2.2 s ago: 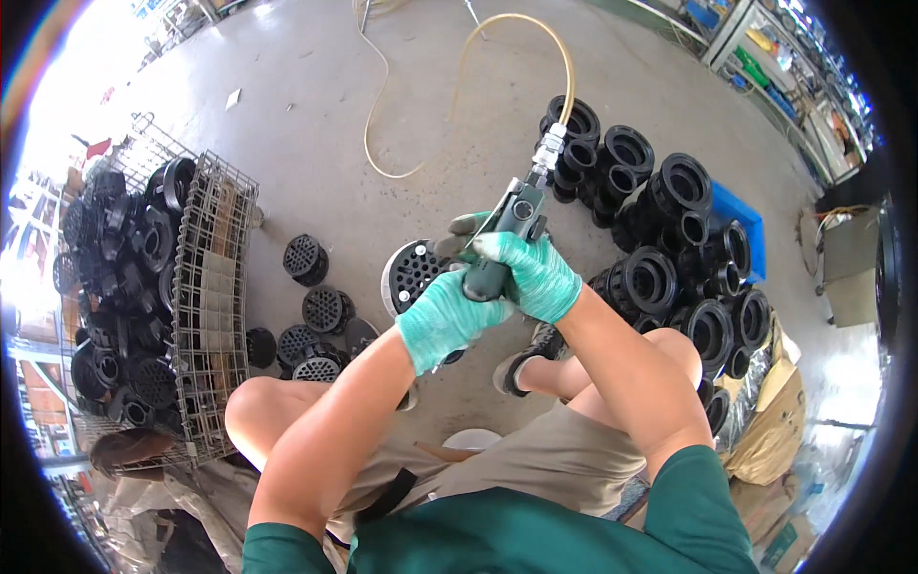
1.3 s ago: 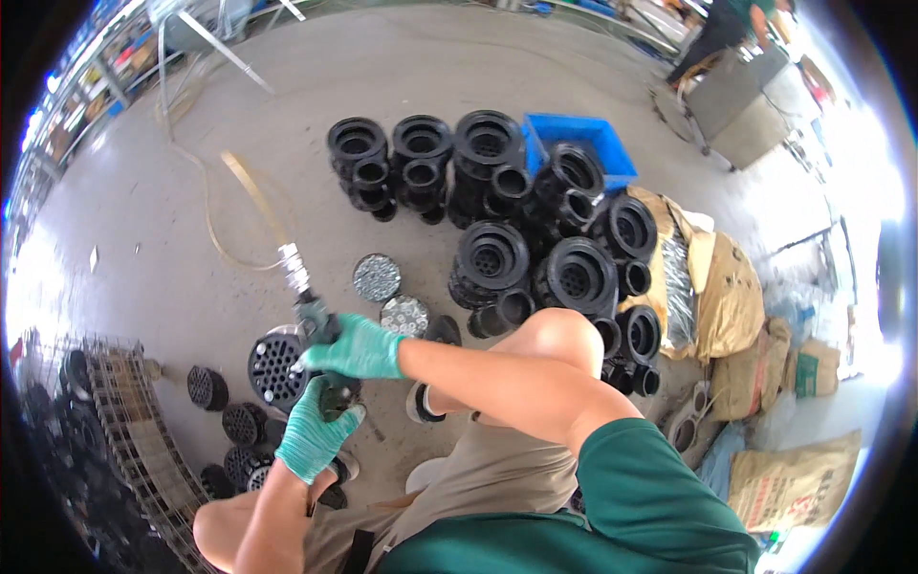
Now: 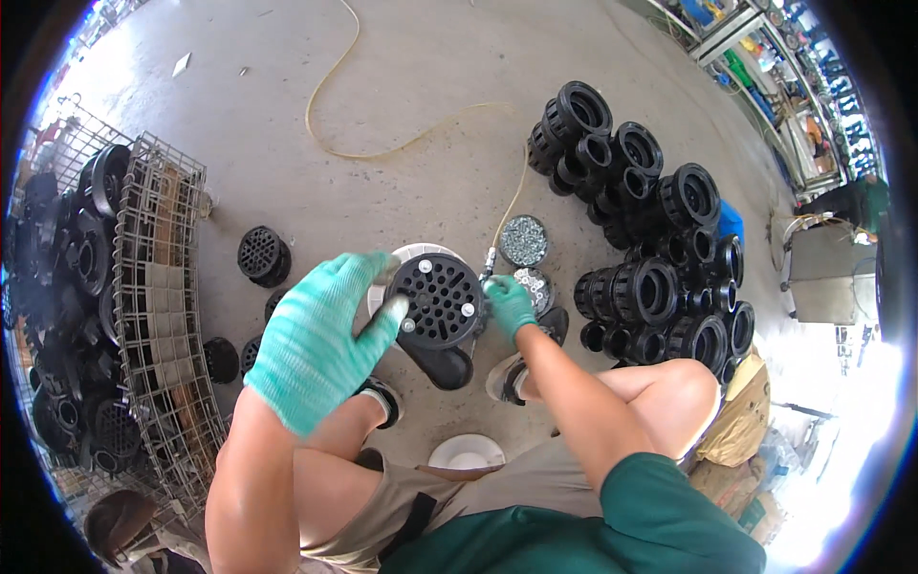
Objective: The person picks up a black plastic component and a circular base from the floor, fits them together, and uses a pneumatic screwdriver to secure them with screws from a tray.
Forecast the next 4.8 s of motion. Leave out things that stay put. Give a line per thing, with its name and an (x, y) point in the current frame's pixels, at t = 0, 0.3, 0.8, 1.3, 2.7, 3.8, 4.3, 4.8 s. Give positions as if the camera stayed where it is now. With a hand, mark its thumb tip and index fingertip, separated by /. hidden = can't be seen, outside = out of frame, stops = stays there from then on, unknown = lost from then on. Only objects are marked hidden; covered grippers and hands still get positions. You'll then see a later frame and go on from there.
pneumatic screwdriver with air hose: (485, 291) (509, 302) stops
black plastic housing with perforated round base: (436, 309) (465, 305) (463, 290) (797, 424) (718, 436) (722, 425) stops
left hand: (417, 303)/(409, 258) (463, 286)/(445, 235) (446, 248)/(426, 203) (392, 189)/(388, 155) (377, 236)/(383, 207) (389, 268)/(399, 237) (398, 283)/(411, 255) (399, 288)/(411, 261)
right hand: (502, 285)/(503, 280) (496, 329)/(491, 330) (489, 319)/(473, 309) (776, 470)/(770, 426) (690, 450)/(702, 453) (704, 426)/(718, 422) (700, 429)/(720, 418) (713, 410)/(728, 411)

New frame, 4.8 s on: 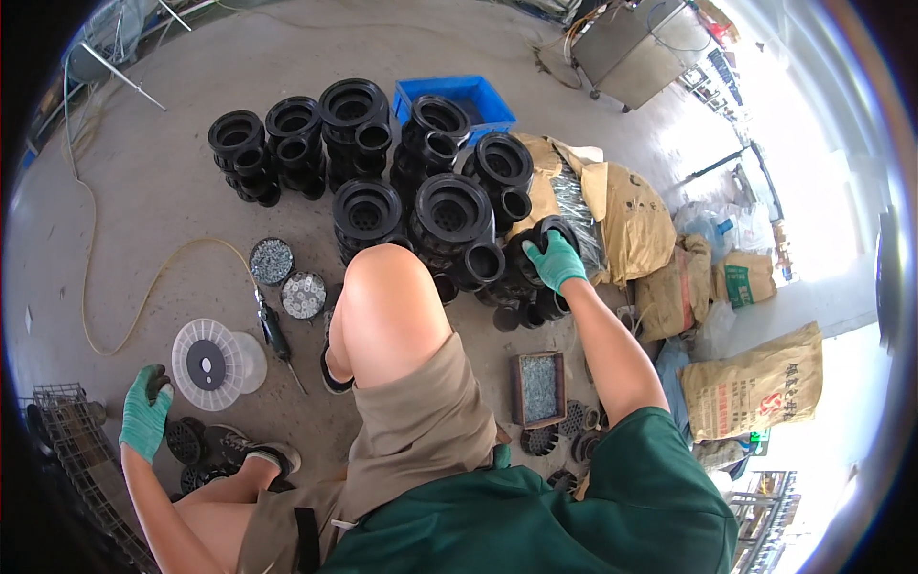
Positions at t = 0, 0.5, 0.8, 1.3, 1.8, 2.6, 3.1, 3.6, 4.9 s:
left hand: (168, 389)/(163, 366) (170, 389)/(166, 365) (174, 398)/(171, 375) (177, 400)/(174, 380) (180, 396)/(177, 376) (173, 374)/(165, 343) unknown
right hand: (527, 245)/(553, 230) (594, 281)/(593, 277) (558, 298)/(548, 299) (564, 294)/(554, 290) (569, 298)/(557, 292) (622, 239)/(616, 230) (181, 308)/(195, 278) (208, 310)/(231, 296) (269, 261)/(280, 255)

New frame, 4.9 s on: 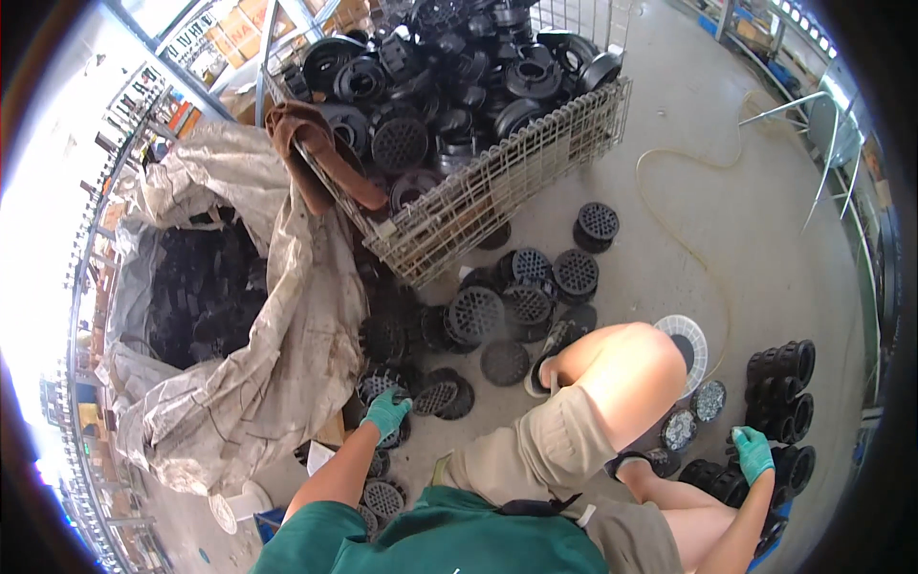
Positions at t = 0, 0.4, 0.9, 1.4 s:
left hand: (412, 399)/(403, 388) (475, 212)/(473, 190) (374, 111)/(363, 110) (350, 123)/(316, 125)

